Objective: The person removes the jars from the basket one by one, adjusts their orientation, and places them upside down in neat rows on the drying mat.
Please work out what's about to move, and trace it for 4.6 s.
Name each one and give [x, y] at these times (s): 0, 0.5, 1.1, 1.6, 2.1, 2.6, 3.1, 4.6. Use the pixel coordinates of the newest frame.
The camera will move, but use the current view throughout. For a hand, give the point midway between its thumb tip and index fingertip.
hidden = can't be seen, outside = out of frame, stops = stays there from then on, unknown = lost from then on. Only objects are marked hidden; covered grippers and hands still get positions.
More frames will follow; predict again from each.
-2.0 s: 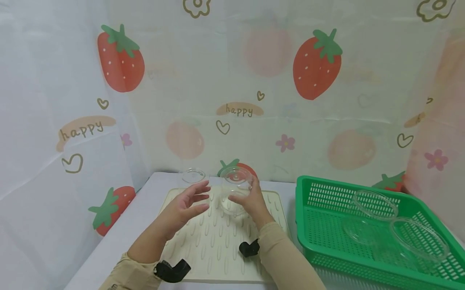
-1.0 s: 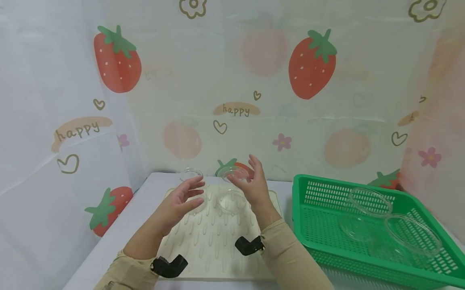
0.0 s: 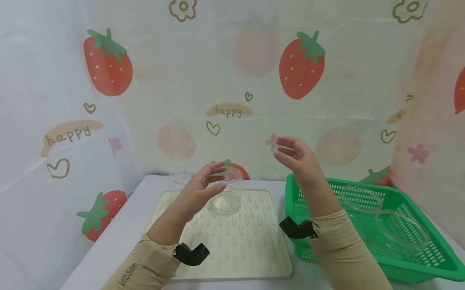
clear plastic jar: [393, 238] [393, 238] [393, 238] [393, 238] [386, 236] [363, 233] [351, 231] [338, 229]
clear plastic jar: [355, 211] [355, 211] [355, 211] [355, 211] [355, 211] [344, 209] [334, 207] [323, 204]
left hand: [224, 172] [252, 173] [263, 178] [264, 180] [263, 181] [262, 182] [262, 181] [257, 183]
right hand: [270, 147] [320, 149] [379, 174] [388, 195] [373, 208] [358, 207] [342, 203] [333, 213]

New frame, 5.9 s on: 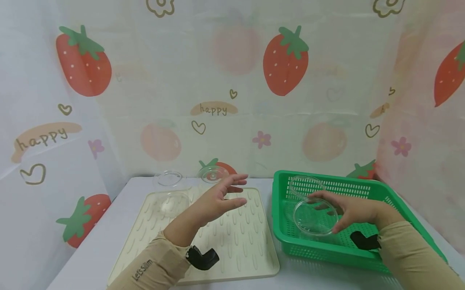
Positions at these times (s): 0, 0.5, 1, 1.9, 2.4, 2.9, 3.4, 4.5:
clear plastic jar: [315, 223] [315, 224] [314, 224] [312, 224] [313, 222] [321, 212] [329, 194] [289, 172]
left hand: [244, 185] [246, 187] [246, 188] [247, 189] [248, 191] [247, 191] [244, 191] [228, 184]
right hand: [311, 208] [312, 207] [310, 209] [306, 208] [308, 207] [319, 194] [328, 176] [291, 161]

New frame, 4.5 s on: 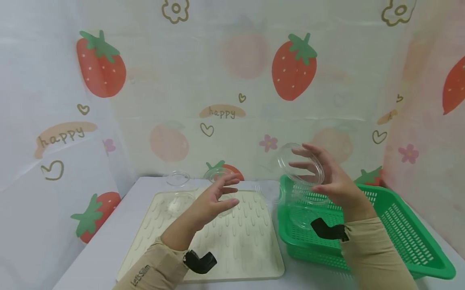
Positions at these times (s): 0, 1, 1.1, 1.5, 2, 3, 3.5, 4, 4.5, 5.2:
clear plastic jar: [297, 175] [244, 183] [241, 184] [233, 184] [223, 182] [210, 196] [212, 204] [212, 211] [208, 211] [187, 216]
left hand: [236, 185] [221, 182] [219, 182] [211, 178] [203, 175] [203, 186] [210, 193] [212, 197] [198, 189] [171, 177]
right hand: [299, 164] [264, 171] [261, 172] [254, 176] [251, 175] [225, 183] [217, 198] [218, 203] [214, 199] [195, 198]

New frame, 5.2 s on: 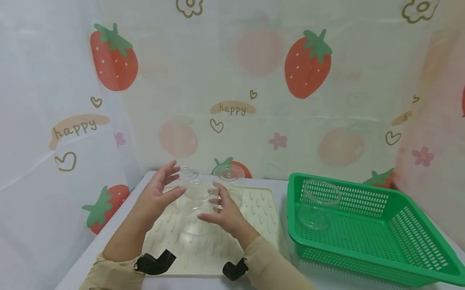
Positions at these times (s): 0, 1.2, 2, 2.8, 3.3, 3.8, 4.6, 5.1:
clear plastic jar: [200, 212] [179, 225] stops
left hand: [182, 173] [184, 175] [183, 175] [187, 172] [208, 162] [243, 163] [279, 179] [287, 184]
right hand: [205, 194] [185, 209] [190, 205] [214, 179] [237, 156] [279, 146] [323, 157] [325, 170]

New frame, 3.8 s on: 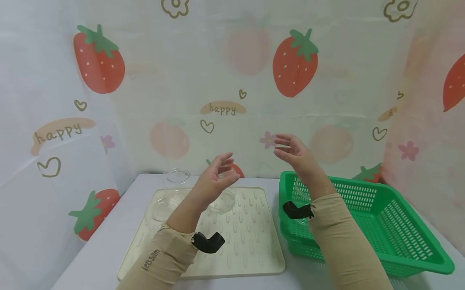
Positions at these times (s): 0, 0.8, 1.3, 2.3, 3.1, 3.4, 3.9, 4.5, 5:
clear plastic jar: [310, 202] [310, 202] [310, 202] [310, 201] [305, 201] [306, 201] [307, 200] [308, 199] [308, 192]
left hand: [233, 163] [270, 178] [278, 183] [277, 185] [274, 187] stops
right hand: [269, 144] [313, 155] [315, 167] [310, 186] [304, 186] [303, 186] [301, 183] [300, 182] [304, 175]

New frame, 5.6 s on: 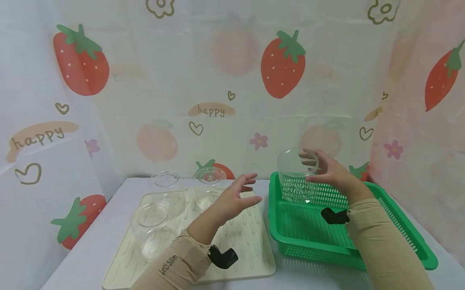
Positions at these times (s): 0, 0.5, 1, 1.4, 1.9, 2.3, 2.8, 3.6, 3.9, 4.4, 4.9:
clear plastic jar: [298, 176] [291, 171] [272, 175] [251, 183] [236, 189] [229, 186] [226, 185] [216, 183] [214, 184] [217, 194] [213, 210]
left hand: [255, 183] [248, 182] [232, 184] [219, 190] [213, 195] [210, 192] [206, 188] [196, 183] [194, 186] [201, 192] [207, 199]
right hand: [296, 162] [291, 160] [274, 164] [257, 169] [245, 174] [242, 172] [242, 171] [245, 169] [251, 164] [230, 181] [216, 202]

